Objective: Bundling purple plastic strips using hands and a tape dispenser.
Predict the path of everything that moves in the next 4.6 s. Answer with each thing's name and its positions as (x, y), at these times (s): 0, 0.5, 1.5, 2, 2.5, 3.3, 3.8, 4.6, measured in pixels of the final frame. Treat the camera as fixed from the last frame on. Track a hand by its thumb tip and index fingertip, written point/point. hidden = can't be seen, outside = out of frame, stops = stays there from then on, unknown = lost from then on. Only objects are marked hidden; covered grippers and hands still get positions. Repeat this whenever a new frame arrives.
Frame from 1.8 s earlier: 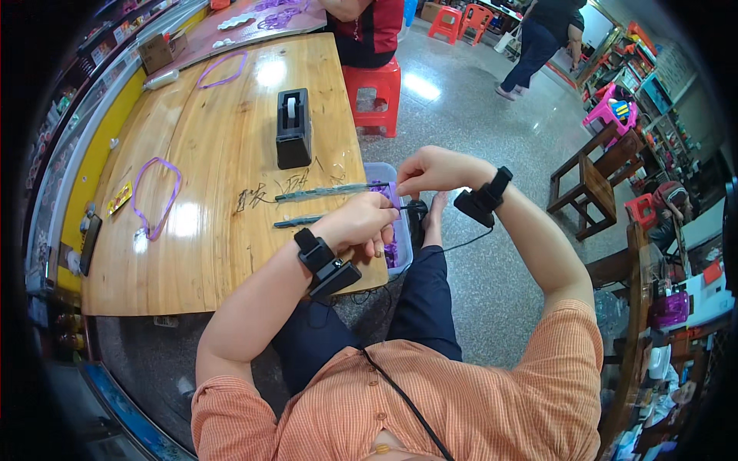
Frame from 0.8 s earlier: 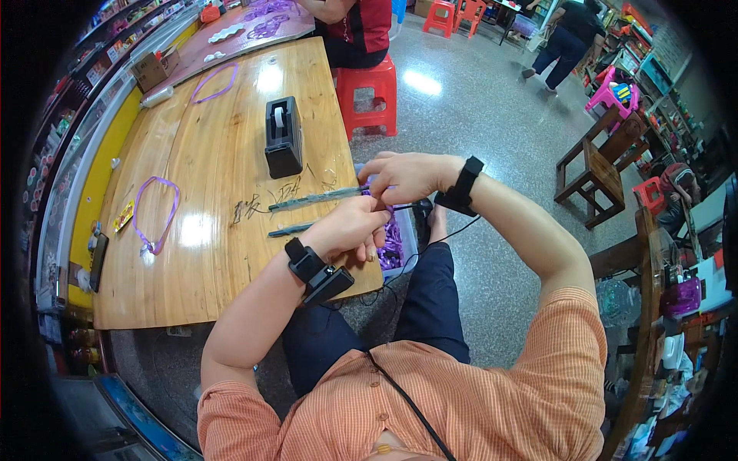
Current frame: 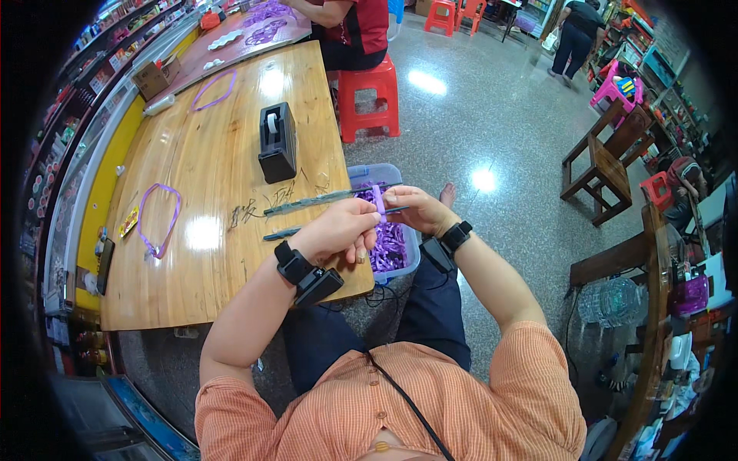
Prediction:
tangled bunch of purple strips: hidden hidden hidden hidden hidden (205, 148) (222, 143) (211, 185)
left hand: (378, 217)/(378, 229) (378, 217)/(379, 228) (365, 193)/(361, 204) (366, 172)/(377, 188) (356, 172)/(360, 180) (186, 178)/(181, 181) (227, 157)/(220, 148) (216, 110)/(211, 107)
right hand: (390, 196)/(381, 200) (379, 201)/(365, 199) (381, 193)/(374, 198) (388, 187)/(375, 198) (394, 191)/(381, 191) (406, 198)/(407, 185) (365, 261)/(348, 257) (367, 276)/(347, 271)

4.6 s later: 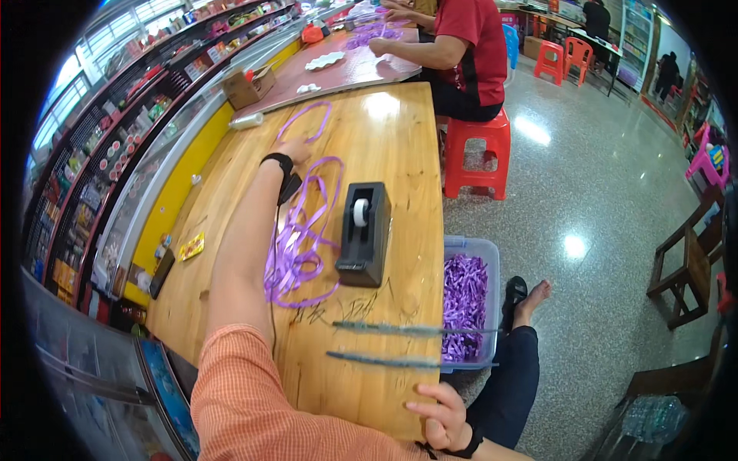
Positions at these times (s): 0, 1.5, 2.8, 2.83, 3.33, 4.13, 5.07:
purple plastic strip: hidden (397, 421) (507, 393) (509, 391) (497, 329) (458, 337) (454, 390)
left hand: (308, 149)/(304, 143) (422, 460)/(439, 432) (483, 412)/(491, 396) (480, 403)/(489, 386) (457, 348)/(457, 337) (455, 331)/(471, 315) (458, 412)/(471, 397)
right hand: (428, 418)/(410, 406) (454, 436)/(489, 407) (531, 384)/(527, 372) (532, 380)/(529, 368) (511, 322)/(504, 310) (454, 356)/(449, 359) (437, 433)/(433, 437)

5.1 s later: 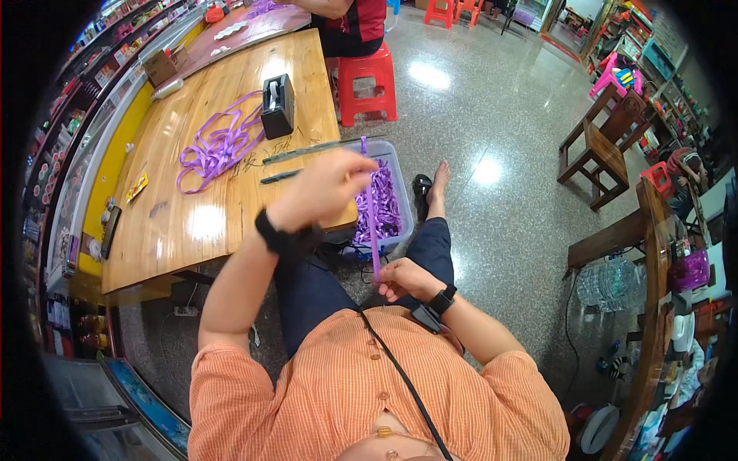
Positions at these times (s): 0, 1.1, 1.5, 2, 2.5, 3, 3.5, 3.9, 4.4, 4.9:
purple plastic strip: (372, 219) (404, 229) (367, 177) (308, 157) (318, 164) (306, 195) (326, 201) (351, 200) (334, 265) (324, 264)
left hand: (366, 180)/(372, 168) (365, 269)/(372, 270) (310, 213)/(322, 217) (274, 156)/(294, 154) (276, 171)/(291, 182) (293, 220)/(306, 221) (293, 177)/(321, 173) (203, 189)/(214, 176) (200, 200)/(214, 203) (295, 215)/(299, 239)
right hand: (378, 276)/(377, 284) (453, 194)/(445, 198) (446, 174)/(435, 178) (329, 190)/(317, 179) (358, 161)/(350, 153) (396, 164)/(387, 159) (404, 249)/(403, 245) (567, 222)/(567, 222) (507, 192)/(497, 194) (335, 216)/(329, 206)

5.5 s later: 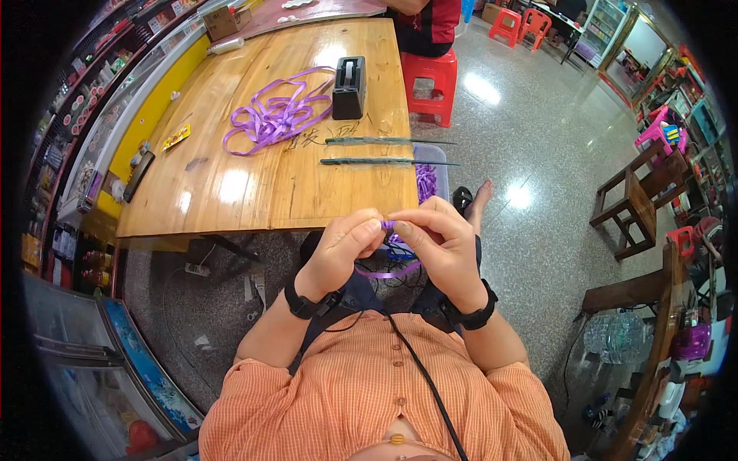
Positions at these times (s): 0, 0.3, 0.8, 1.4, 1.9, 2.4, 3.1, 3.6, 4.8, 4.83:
purple plastic strip: (389, 270) (391, 267) (396, 264) (396, 275) (398, 282) (406, 285) (414, 286) (420, 263) (442, 156) (441, 155)
left hand: (372, 221)/(372, 246) (373, 228)/(381, 241) (385, 240)/(388, 242) (388, 248)/(387, 259) (393, 246)/(397, 266) (395, 244)/(405, 258) (406, 265)/(419, 273) (412, 233)/(416, 252) (427, 143)/(429, 140) (426, 143)/(429, 138)
right hand: (399, 230)/(397, 217) (407, 229)/(404, 218) (409, 238)/(407, 224) (412, 247)/(410, 236) (409, 245)/(409, 232) (416, 250)/(418, 235) (421, 266)/(428, 256) (430, 251)/(429, 227) (445, 146)/(438, 137) (441, 148)/(434, 140)

